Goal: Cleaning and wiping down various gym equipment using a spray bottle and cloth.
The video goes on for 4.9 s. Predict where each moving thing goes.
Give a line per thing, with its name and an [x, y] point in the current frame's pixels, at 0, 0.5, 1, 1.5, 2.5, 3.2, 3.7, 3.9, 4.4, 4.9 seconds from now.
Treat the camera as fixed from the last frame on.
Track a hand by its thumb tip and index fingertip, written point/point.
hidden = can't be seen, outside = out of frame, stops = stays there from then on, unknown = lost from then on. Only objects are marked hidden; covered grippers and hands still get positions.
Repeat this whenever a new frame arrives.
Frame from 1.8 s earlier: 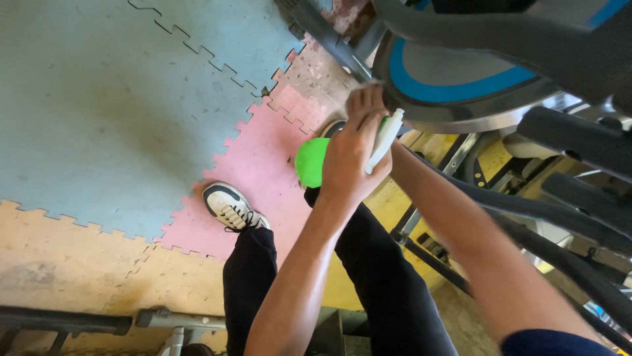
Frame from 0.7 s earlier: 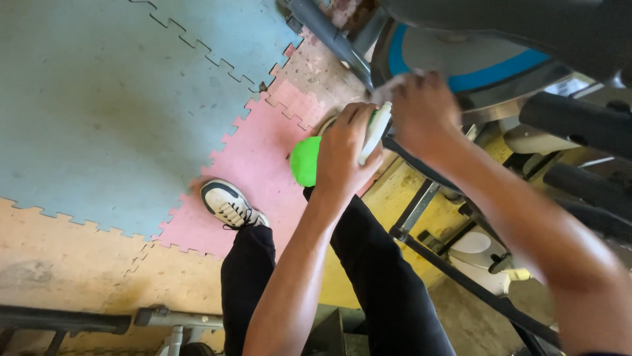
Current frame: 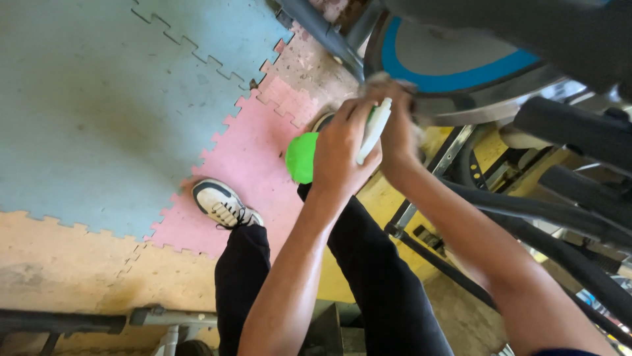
green spray bottle with white nozzle: [336, 146] [333, 153] [336, 151] [342, 149] [344, 157] [340, 162] [341, 143] [325, 148] [348, 147] [342, 148]
dirty white cloth: [393, 89] [486, 44] [377, 70] [459, 81] [453, 51] [427, 82] [375, 75] [349, 69] [453, 46] [411, 87]
left hand: [374, 139]/[373, 102] [372, 144]/[372, 109] [376, 144]/[374, 105] [384, 140]/[381, 101] [389, 144]/[391, 107] [389, 167]/[391, 118] [379, 132]/[383, 96] [366, 137]/[366, 101] [394, 147]/[396, 103] [386, 140]/[389, 101]
right hand: [383, 121]/[375, 89] [485, 83]/[489, 66] [368, 104]/[368, 74] [443, 111]/[462, 85] [453, 82]/[480, 53] [442, 111]/[448, 77] [381, 102]/[383, 84] [350, 81]/[358, 61] [467, 60]/[485, 33] [402, 132]/[396, 104]

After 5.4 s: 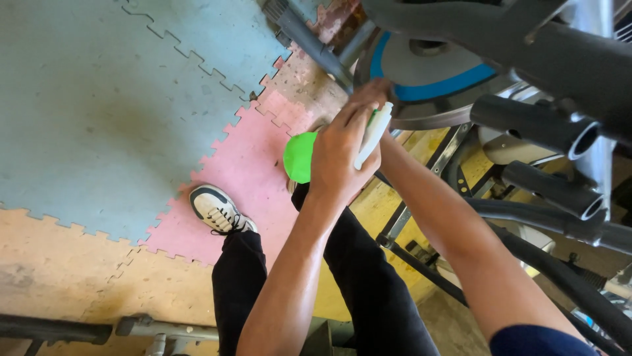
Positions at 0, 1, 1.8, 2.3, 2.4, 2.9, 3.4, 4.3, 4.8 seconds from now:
green spray bottle with white nozzle: [334, 148] [329, 208] hidden hidden hidden hidden hidden hidden hidden
dirty white cloth: [375, 89] [394, 121] hidden hidden hidden hidden hidden hidden hidden
left hand: [372, 140]/[372, 105] [375, 189]/[379, 149] unknown
right hand: [361, 106]/[363, 89] [367, 150]/[369, 131] unknown

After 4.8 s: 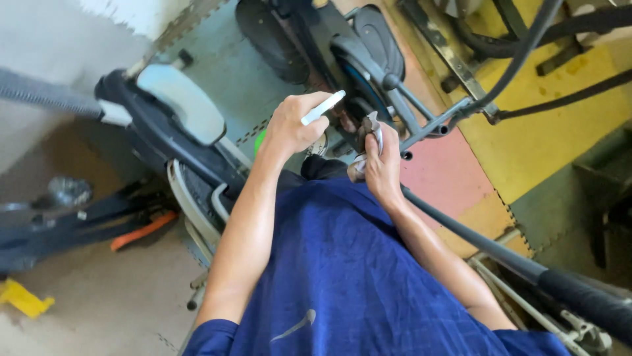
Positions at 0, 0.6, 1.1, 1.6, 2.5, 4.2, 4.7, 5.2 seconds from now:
green spray bottle with white nozzle: [301, 121] [348, 45] [351, 21] [373, 73] [398, 84] [376, 62] [389, 82] [395, 90]
dirty white cloth: [367, 140] [415, 117] [359, 130] [345, 142] [403, 134] [415, 110] [399, 126] hidden
left hand: [322, 120]/[334, 98] [363, 58]/[385, 57] [360, 38]/[375, 47] [387, 99]/[389, 100] [399, 90]/[412, 94] [375, 66]/[389, 78] [391, 88]/[403, 99] [394, 94]/[407, 105]
right hand: [369, 137]/[373, 122] [427, 110]/[427, 107] [368, 124]/[380, 131] [355, 136]/[360, 141] [389, 128]/[406, 129] [405, 119]/[407, 117] [390, 129]/[400, 126] unknown

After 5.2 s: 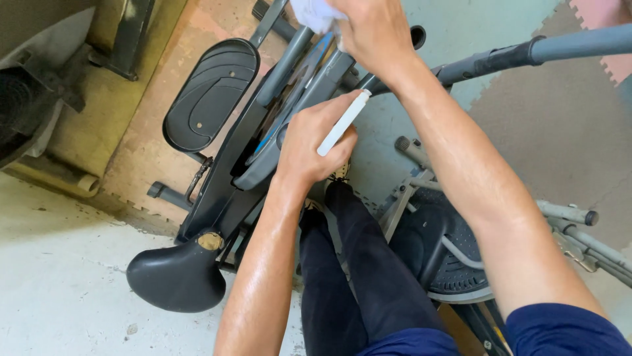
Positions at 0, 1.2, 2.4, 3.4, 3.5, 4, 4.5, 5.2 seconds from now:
green spray bottle with white nozzle: [338, 131] [333, 121] [341, 120] [444, 180] [463, 187] outside outside hidden
dirty white cloth: hidden outside [438, 61] [601, 24] [587, 25] hidden outside hidden
left hand: [348, 131]/[360, 91] [341, 107]/[345, 69] [351, 114]/[365, 81] [459, 182]/[486, 138] [480, 191]/[512, 144] outside outside unknown

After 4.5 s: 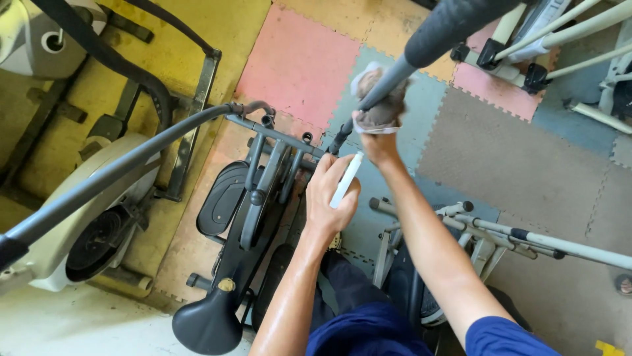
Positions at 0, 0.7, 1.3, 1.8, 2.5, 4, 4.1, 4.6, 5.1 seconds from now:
green spray bottle with white nozzle: [343, 184] [349, 194] [339, 211] [351, 196] [397, 127] [348, 182] [342, 183] [326, 199] [343, 205]
dirty white cloth: [379, 99] [364, 78] [348, 103] [382, 34] [383, 182] outside outside outside [385, 65]
left hand: [351, 182]/[354, 157] [358, 190]/[361, 160] [348, 206]/[349, 176] [362, 194]/[363, 162] [405, 128]/[419, 83] [361, 175]/[381, 122] [355, 177]/[376, 124] [338, 198]/[360, 147] [357, 204]/[375, 155]
right hand: [355, 114]/[361, 99] [358, 101]/[355, 90] [340, 122]/[343, 115] [382, 79]/[371, 45] [369, 166]/[372, 171] outside outside outside [373, 87]/[362, 88]

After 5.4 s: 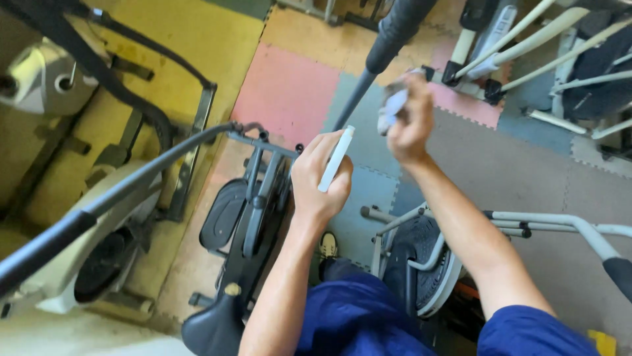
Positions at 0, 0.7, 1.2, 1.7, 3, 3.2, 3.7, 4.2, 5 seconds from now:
green spray bottle with white nozzle: [334, 164] [340, 181] [331, 195] [307, 217] [299, 219] [300, 218] [299, 213] [298, 225] [285, 246]
dirty white cloth: [397, 101] [356, 113] [373, 105] [352, 179] [315, 192] [315, 202] [316, 172] [308, 208] [295, 224]
left hand: [342, 159]/[346, 130] [352, 174]/[347, 152] [339, 187]/[337, 172] [314, 212]/[314, 205] [304, 215]/[304, 206] [305, 214]/[305, 205] [305, 210]/[305, 201] [304, 220]/[304, 212] [288, 245]/[288, 238]
right hand: [388, 104]/[387, 97] [359, 106]/[359, 101] [375, 104]/[387, 84] [362, 162]/[351, 162] [308, 200]/[305, 195] [308, 208]/[308, 205] [313, 177]/[311, 174] [300, 220]/[297, 215] [301, 228]/[295, 220]

